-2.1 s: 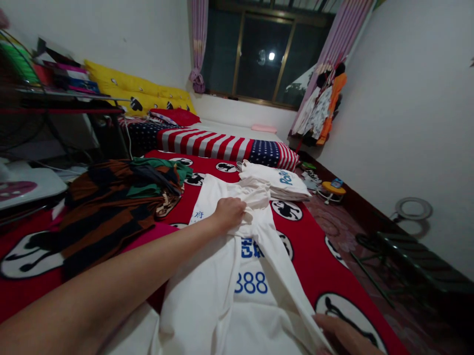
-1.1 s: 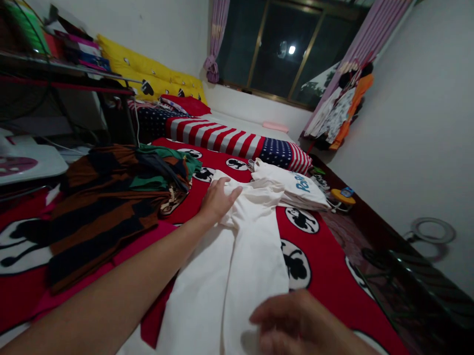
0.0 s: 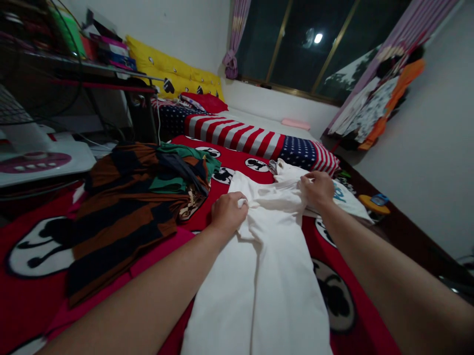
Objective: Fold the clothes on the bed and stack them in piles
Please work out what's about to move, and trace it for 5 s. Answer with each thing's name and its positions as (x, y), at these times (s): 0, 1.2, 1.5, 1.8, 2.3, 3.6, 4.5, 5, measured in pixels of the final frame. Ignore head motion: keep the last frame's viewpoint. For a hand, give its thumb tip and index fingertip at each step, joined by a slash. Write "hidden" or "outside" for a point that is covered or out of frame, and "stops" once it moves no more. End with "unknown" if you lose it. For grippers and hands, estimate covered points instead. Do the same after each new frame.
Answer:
white shirt with blue print: (259, 264) (260, 269) (259, 268) (260, 269) (258, 270) (250, 348) (285, 263) (273, 254)
left hand: (243, 203)/(246, 202) (249, 202)/(247, 204) (253, 204)/(246, 198) (249, 211)/(247, 207) (238, 188)/(238, 189) (227, 253)/(236, 235) unknown
right hand: (305, 177)/(305, 178) (292, 183)/(290, 183) (289, 182)/(284, 181) (288, 185)/(284, 185) (287, 187)/(282, 187) outside/(323, 335) (329, 291)/(313, 289) (317, 273)/(307, 252)

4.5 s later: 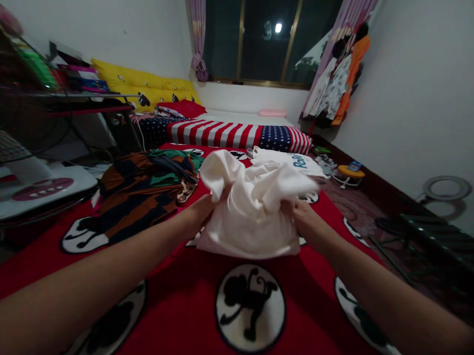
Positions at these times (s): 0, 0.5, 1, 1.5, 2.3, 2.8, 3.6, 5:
white shirt with blue print: (250, 207) (246, 208) (246, 235) (249, 234) (252, 237) (254, 238) (256, 238) (248, 239)
right hand: (274, 213)/(270, 218) (275, 211)/(272, 204) (259, 228)/(261, 226) (254, 189)/(257, 195) (266, 184)/(255, 174) (263, 182)/(265, 176) (276, 180)/(277, 180) (290, 203)/(292, 207)

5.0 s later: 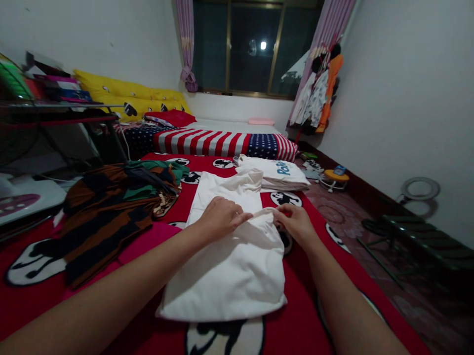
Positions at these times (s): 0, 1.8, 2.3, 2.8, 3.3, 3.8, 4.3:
white shirt with blue print: (228, 251) (226, 250) (224, 252) (218, 252) (220, 253) (222, 254) (229, 242)
left hand: (252, 214)/(240, 221) (194, 233)/(198, 232) (182, 273)/(192, 249) (175, 259)/(177, 246) (146, 251)/(173, 221) (219, 182)/(226, 175) (191, 211)/(190, 204)
right hand: (271, 210)/(274, 214) (247, 230)/(246, 227) (236, 241)/(234, 236) (238, 240)/(239, 233) (235, 243)/(234, 234) (241, 237)/(236, 230) (253, 216)/(260, 207)

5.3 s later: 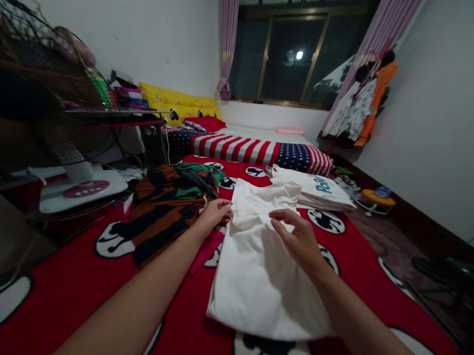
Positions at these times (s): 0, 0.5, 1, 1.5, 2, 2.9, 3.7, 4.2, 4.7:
white shirt with blue print: (267, 261) (260, 254) (267, 259) (265, 260) (263, 259) (264, 234) (266, 234) (262, 282) (259, 253)
left hand: (233, 206)/(233, 206) (231, 193)/(236, 202) (246, 217)/(238, 200) (249, 219)/(249, 204) (247, 221)/(248, 213) (246, 182)/(241, 175) (234, 269)/(237, 275) (268, 248)/(271, 233) (247, 218)/(244, 206)
right hand: (273, 220)/(270, 215) (239, 201)/(246, 204) (290, 211)/(296, 215) (296, 228)/(294, 221) (276, 254)/(272, 227) (298, 187)/(299, 190) (299, 279)/(283, 276) (282, 258)/(273, 244) (293, 214)/(292, 207)

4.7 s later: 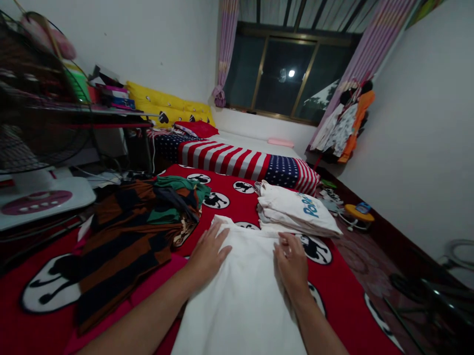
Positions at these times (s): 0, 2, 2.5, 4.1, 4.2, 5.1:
white shirt with blue print: (241, 291) (249, 313) (251, 307) (297, 206) stops
left hand: (229, 247)/(228, 230) (220, 239)/(227, 235) (225, 261)/(228, 237) (216, 225)/(220, 227) (216, 226)/(220, 226) (217, 241)/(223, 237)
right hand: (279, 244)/(279, 234) (196, 302)/(188, 297) outside/(218, 354) (326, 190)/(333, 192) (309, 192)/(317, 188) (237, 256)/(235, 254)

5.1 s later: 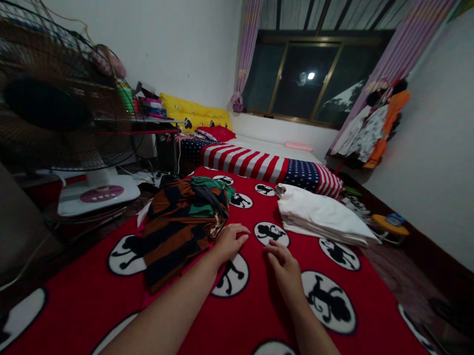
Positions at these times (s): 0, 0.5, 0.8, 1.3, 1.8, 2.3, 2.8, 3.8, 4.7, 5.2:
brown and navy striped garment: (176, 227) (176, 227) (183, 218) (180, 216) (187, 216) (198, 218) (233, 219) (264, 262) (285, 243) (282, 247)
left hand: (246, 236)/(251, 234) (224, 204)/(226, 194) (201, 200)/(198, 191) (206, 205)/(211, 202) (215, 227)/(208, 230) (200, 204)/(190, 183) (245, 204)/(238, 189) (245, 227)/(247, 223) (228, 199)/(227, 188) (269, 275)/(279, 249)
right hand: (268, 250)/(265, 249) (269, 254)/(263, 254) (268, 255)/(263, 256) (268, 255)/(263, 256) (269, 255)/(263, 257) (268, 255)/(262, 257) (272, 249)/(265, 247) (285, 248)/(278, 240) (373, 237)/(393, 230) (379, 244)/(394, 232)

